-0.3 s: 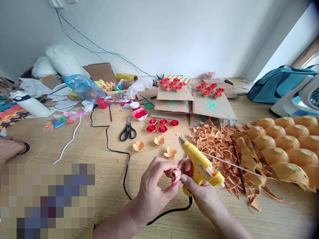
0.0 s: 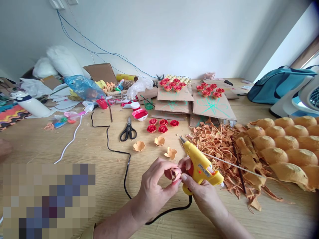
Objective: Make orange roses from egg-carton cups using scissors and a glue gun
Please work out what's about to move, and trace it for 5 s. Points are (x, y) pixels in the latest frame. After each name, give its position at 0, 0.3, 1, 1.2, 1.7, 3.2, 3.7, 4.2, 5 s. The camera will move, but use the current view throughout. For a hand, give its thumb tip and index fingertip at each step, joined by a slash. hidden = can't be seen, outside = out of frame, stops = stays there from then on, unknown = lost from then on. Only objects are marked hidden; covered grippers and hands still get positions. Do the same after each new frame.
yellow hot glue gun: (200, 167) (201, 167) (205, 165) (202, 165) (193, 164) (198, 164) stops
rolled orange egg-carton rosebud: (175, 174) (175, 174) (166, 166) (165, 165) (169, 168) (174, 173) stops
left hand: (176, 175)/(180, 170) (177, 175)/(179, 171) (168, 168)/(171, 164) (166, 166)/(170, 162) (170, 169)/(174, 166) (177, 177)/(177, 169) (178, 177)/(178, 169) (177, 176)/(178, 169) (175, 176)/(175, 176)
right hand: (182, 175)/(186, 170) (182, 174)/(186, 170) (187, 169)/(189, 171) (185, 170)/(186, 171) (180, 171)/(181, 172) (182, 173)/(186, 169) stops

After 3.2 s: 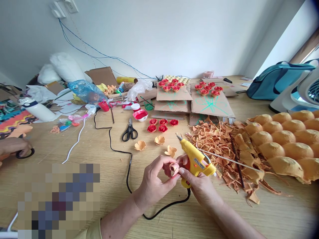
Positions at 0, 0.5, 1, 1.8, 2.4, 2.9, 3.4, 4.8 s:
left hand: (177, 173)/(176, 165) (177, 173)/(177, 166) (176, 172)/(177, 166) (175, 172)/(174, 172) stops

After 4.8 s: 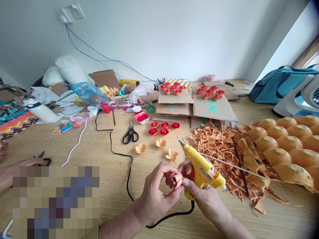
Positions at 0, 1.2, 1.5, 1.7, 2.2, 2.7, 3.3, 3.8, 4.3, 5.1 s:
yellow hot glue gun: (202, 170) (198, 165) (197, 162) (196, 163) (192, 167) (193, 166) (193, 166) (198, 164) stops
rolled orange egg-carton rosebud: (175, 179) (175, 176) (181, 173) (181, 175) (181, 187) (177, 183) (177, 178) (182, 176) (180, 178) (179, 177)
left hand: (178, 185)/(177, 176) (181, 183)/(179, 174) (180, 178)/(181, 172) (181, 180)/(178, 174) (181, 196)/(189, 184) (184, 194)/(178, 182) (186, 190)/(179, 179) (176, 180)/(185, 173) (176, 179)/(182, 176) (181, 185)/(183, 176)
right hand: (184, 180)/(186, 175) (183, 175)/(185, 170) (188, 170)/(186, 169) (187, 172)/(185, 171) (185, 180)/(183, 178) (184, 176)/(181, 177) (183, 178)/(182, 174) (187, 175)/(185, 168) (186, 178)/(184, 171) (183, 175)/(184, 170)

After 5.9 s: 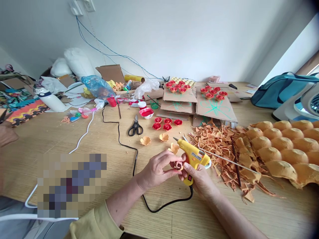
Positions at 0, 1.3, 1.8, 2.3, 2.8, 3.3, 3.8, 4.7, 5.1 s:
yellow hot glue gun: (194, 156) (194, 163) (193, 166) (194, 168) (193, 162) (196, 156) stops
rolled orange egg-carton rosebud: (178, 165) (167, 147) (166, 148) (166, 147) (167, 147) (175, 157) (178, 159) (176, 163) (176, 164)
left hand: (181, 172)/(183, 162) (170, 150)/(168, 145) (170, 150)/(168, 145) (170, 151)/(167, 145) (170, 151)/(167, 146) (177, 160)/(178, 155) (182, 164)/(179, 160) (181, 167)/(179, 163) (181, 166)/(179, 165)
right hand: (184, 164)/(183, 161) (184, 166)/(185, 175) (180, 170)/(183, 175) (181, 170)/(185, 175) (181, 164)/(184, 170) (183, 161)/(184, 163) (183, 163)/(187, 160) (183, 164)/(185, 162) (182, 164)/(185, 161)

